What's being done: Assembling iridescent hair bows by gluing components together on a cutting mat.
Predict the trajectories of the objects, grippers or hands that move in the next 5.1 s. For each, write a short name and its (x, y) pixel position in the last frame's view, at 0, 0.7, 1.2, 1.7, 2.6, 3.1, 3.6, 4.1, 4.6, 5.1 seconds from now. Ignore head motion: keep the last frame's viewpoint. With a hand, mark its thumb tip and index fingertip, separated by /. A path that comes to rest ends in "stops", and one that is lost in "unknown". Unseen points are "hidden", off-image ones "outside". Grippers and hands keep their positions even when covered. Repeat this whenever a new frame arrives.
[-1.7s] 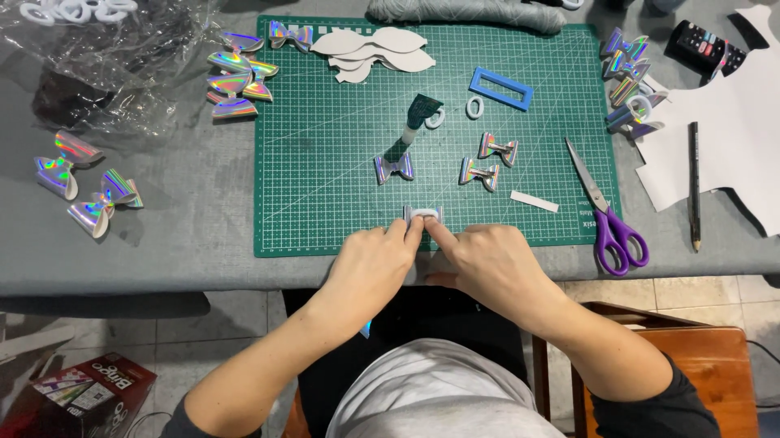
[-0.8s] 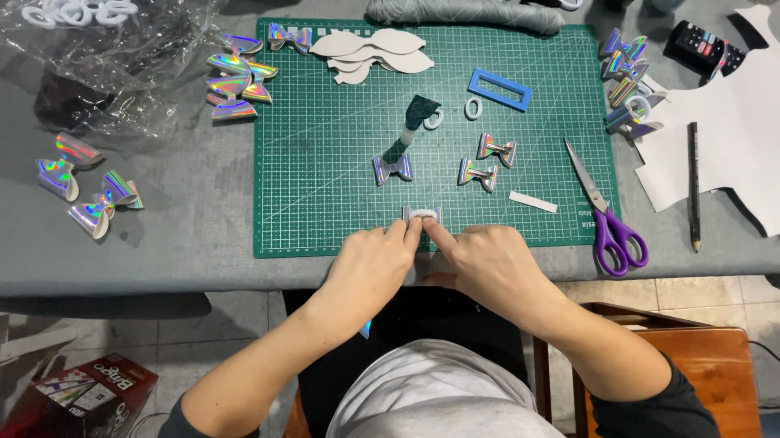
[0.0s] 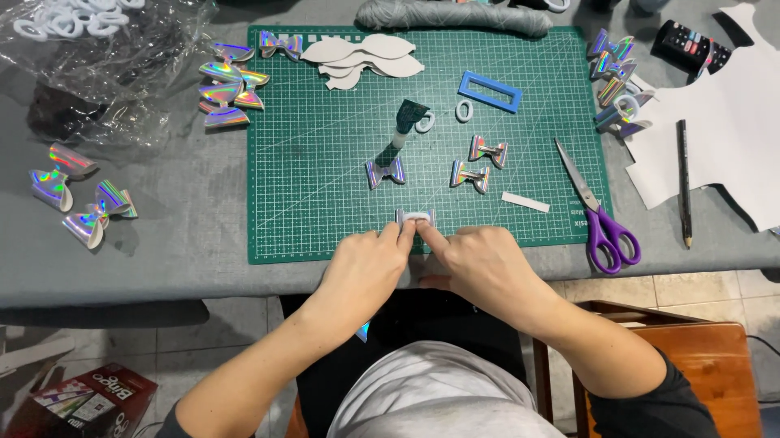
iridescent bow with white elastic attached: (414, 219) (414, 219) (414, 219) (414, 219) (414, 219) (414, 219) (414, 219) (411, 218) (409, 217) (416, 172)
left hand: (389, 258)/(403, 219) (387, 257)/(403, 220) (387, 258)/(403, 220) (388, 258)/(402, 220) (388, 258)/(404, 219) (386, 256)/(402, 217) (387, 253)/(402, 216) (393, 247)/(402, 216) (378, 245)/(379, 232) (378, 193)/(365, 154)
right hand: (423, 281)/(425, 222) (423, 283)/(425, 222) (425, 282)/(425, 222) (424, 282)/(425, 224) (426, 283)/(426, 222) (424, 285)/(426, 219) (424, 281)/(424, 221) (431, 238)/(430, 197) (426, 234)/(427, 191) (436, 184)/(442, 142)

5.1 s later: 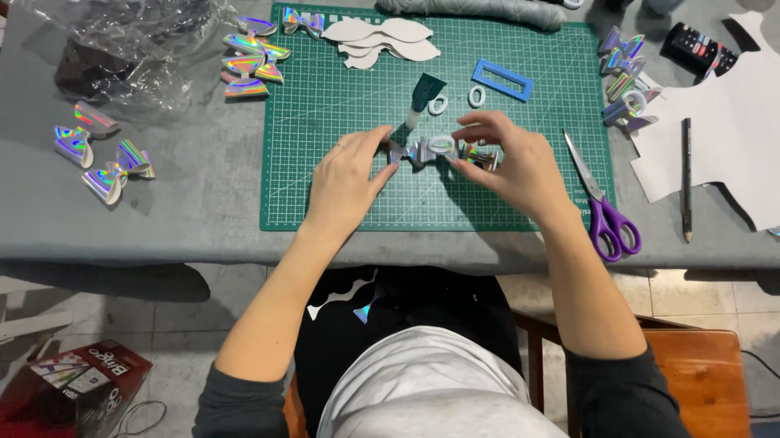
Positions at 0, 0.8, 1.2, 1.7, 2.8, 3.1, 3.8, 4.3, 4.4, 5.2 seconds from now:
small iridescent bow: (401, 152) (422, 196) stops
teal glue tube: (425, 94) (425, 94) (429, 93) (522, 129) (470, 180) (470, 180) (468, 184) stops
left hand: (395, 169)/(386, 129) (421, 207)/(408, 153) (424, 129)/(411, 101) (418, 172)/(406, 136) (465, 255)/(438, 204) stops
right hand: (454, 164)/(465, 121) (461, 157)/(467, 122) (431, 100)/(437, 74) (536, 123)/(528, 115) (458, 183)/(456, 178) (456, 183)/(453, 176) (454, 186)/(454, 182) stops

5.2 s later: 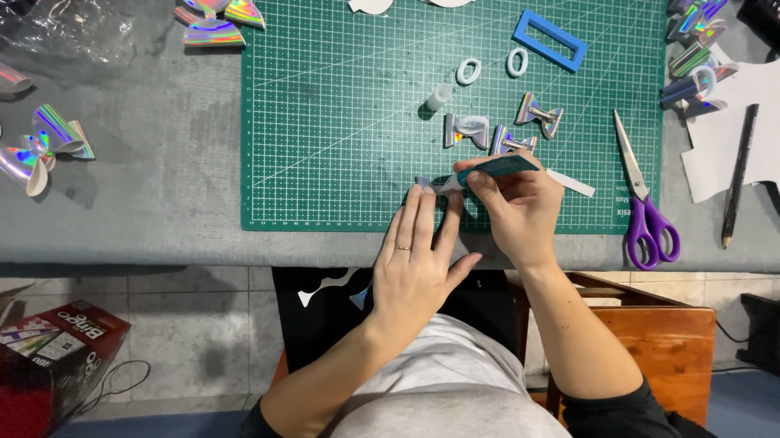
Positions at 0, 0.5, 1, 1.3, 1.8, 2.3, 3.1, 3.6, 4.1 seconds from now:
teal glue tube: (490, 169) (492, 167) (494, 165) (492, 166) (491, 179) (546, 83) (485, 51) (545, 21) (569, 21)
translucent glue cap: (439, 97) (439, 97) (439, 97) (439, 97) (439, 97) (439, 97) (439, 99) (437, 87) (420, 65)
left hand: (477, 252)/(454, 198) (477, 250)/(455, 196) (477, 250)/(454, 195) (476, 248)/(454, 194) (472, 249)/(454, 196) (476, 249)/(459, 193) (478, 245)/(462, 191) (451, 100)/(407, 86) (437, 83)/(423, 51)
right hand: (472, 172)/(478, 167) (476, 170)/(476, 163) (477, 168)/(476, 163) (476, 168)/(479, 162) (474, 175)/(485, 176) (534, 90)/(533, 78) (478, 57)/(476, 38) (532, 32)/(533, 16) (554, 31)/(551, 15)

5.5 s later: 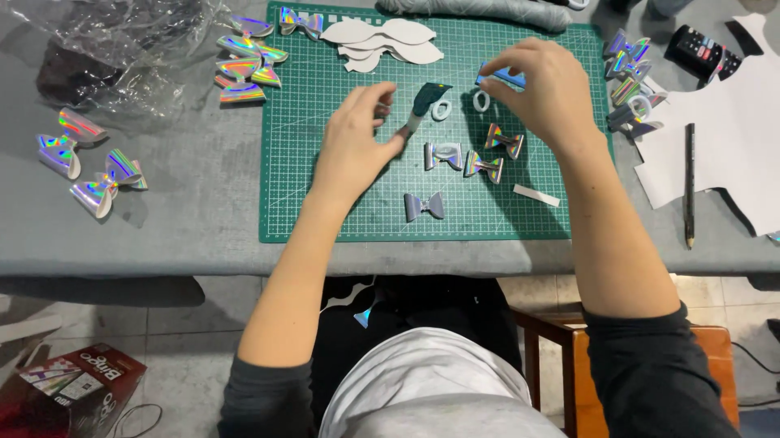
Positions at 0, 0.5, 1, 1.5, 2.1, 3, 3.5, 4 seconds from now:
white elastic hair tie: (480, 101) (483, 97) (448, 197) (451, 206) (447, 211) (431, 204) stops
left hand: (401, 134)/(394, 90) (412, 180)/(409, 157) (442, 200)/(440, 178) (436, 205)/(438, 188) (444, 210)/(439, 182) (420, 208)/(415, 200) (417, 206)/(410, 202) (416, 212)/(418, 203)
right hand: (485, 88)/(488, 73) (484, 95)/(491, 84) (454, 201)/(464, 191) (450, 207)/(473, 195) (447, 217)/(472, 202) (437, 204)/(447, 190) (432, 206)/(441, 194) (428, 207)/(438, 189)

